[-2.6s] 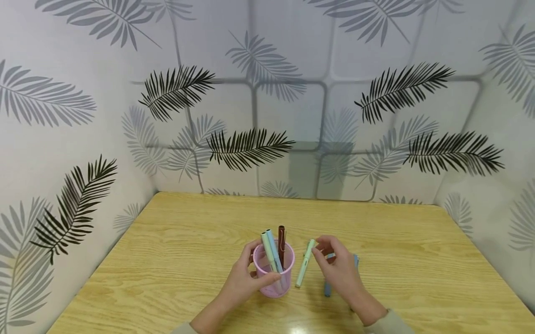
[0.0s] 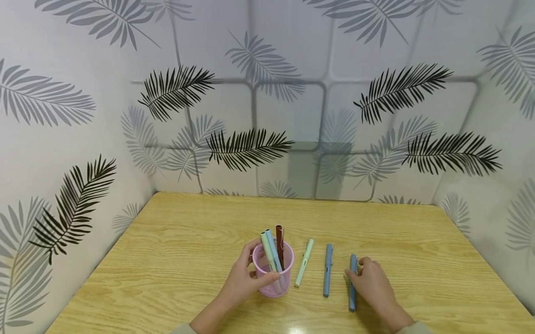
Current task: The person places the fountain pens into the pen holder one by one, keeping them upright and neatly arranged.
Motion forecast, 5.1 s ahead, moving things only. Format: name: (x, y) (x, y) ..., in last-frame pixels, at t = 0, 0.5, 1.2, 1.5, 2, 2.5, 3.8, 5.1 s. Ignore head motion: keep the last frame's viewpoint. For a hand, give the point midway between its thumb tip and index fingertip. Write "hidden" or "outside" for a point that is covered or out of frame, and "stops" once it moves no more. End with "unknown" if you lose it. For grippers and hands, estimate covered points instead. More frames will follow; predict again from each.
blue fountain pen: (353, 282) (356, 283) (357, 283) (358, 280) (359, 275) (355, 272) (332, 259) (289, 243)
right hand: (348, 260) (347, 262) (349, 260) (349, 256) (349, 249) (345, 247) (327, 237) (291, 225)

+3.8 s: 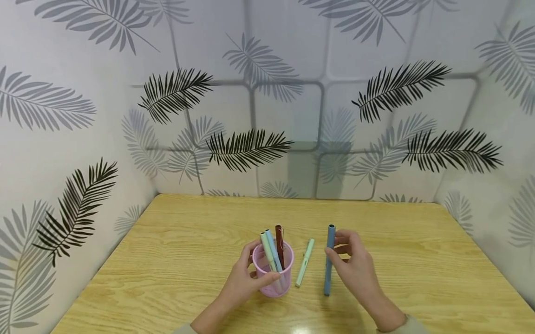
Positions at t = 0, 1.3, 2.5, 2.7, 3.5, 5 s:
blue fountain pen: (329, 258) (288, 243) (281, 259) stops
right hand: (326, 236) (289, 225) (290, 243) (293, 244) (301, 246) (321, 251)

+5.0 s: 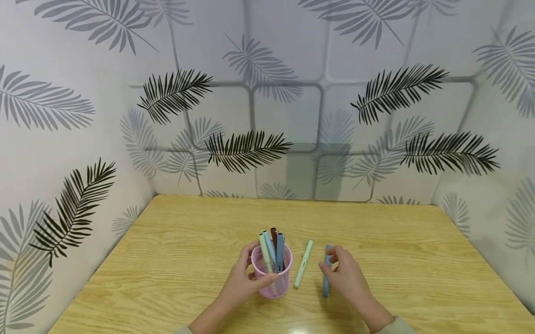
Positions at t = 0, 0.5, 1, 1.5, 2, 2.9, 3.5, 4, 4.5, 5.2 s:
blue fountain pen: (327, 271) (327, 271) (322, 271) (324, 270) (324, 270) (330, 267) (324, 256) (323, 251) (317, 249) (304, 239)
right hand: (320, 252) (322, 253) (322, 253) (323, 257) (324, 258) (328, 251) (320, 243) (317, 240) (313, 239) (302, 231)

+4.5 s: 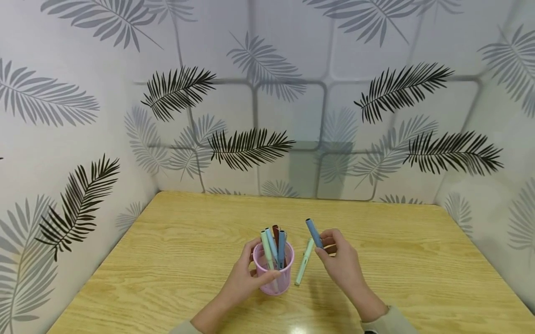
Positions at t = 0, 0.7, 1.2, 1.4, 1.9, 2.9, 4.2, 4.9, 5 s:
blue fountain pen: (320, 247) (306, 237) (292, 235) (287, 238) (286, 242) (285, 258) stops
right hand: (315, 237) (304, 229) (291, 227) (286, 230) (286, 232) (293, 247) (304, 245) stops

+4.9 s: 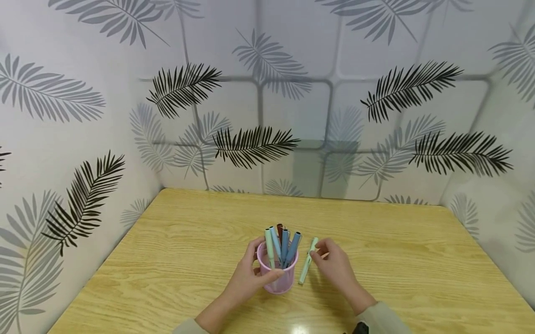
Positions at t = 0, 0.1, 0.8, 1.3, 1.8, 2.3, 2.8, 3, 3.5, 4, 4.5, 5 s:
light green fountain pen: (308, 261) (308, 261) (310, 259) (310, 259) (316, 260) (318, 259) (323, 260) (326, 258) (326, 250) (328, 243) (330, 238) hidden
right hand: (311, 243) (310, 244) (311, 244) (307, 248) (310, 247) (312, 246) (316, 243) (318, 241) (316, 232) (319, 227) (318, 223) (311, 220)

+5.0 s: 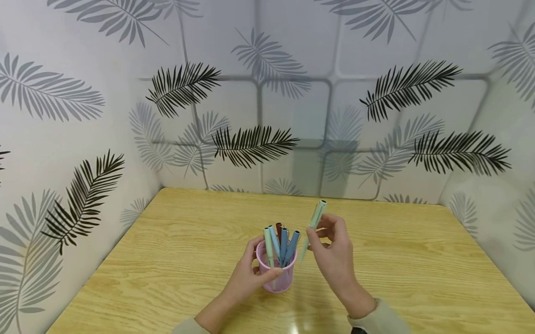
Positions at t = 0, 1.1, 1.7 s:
light green fountain pen: (311, 232) (289, 255) (287, 262)
right hand: (310, 219) (289, 241) (291, 243)

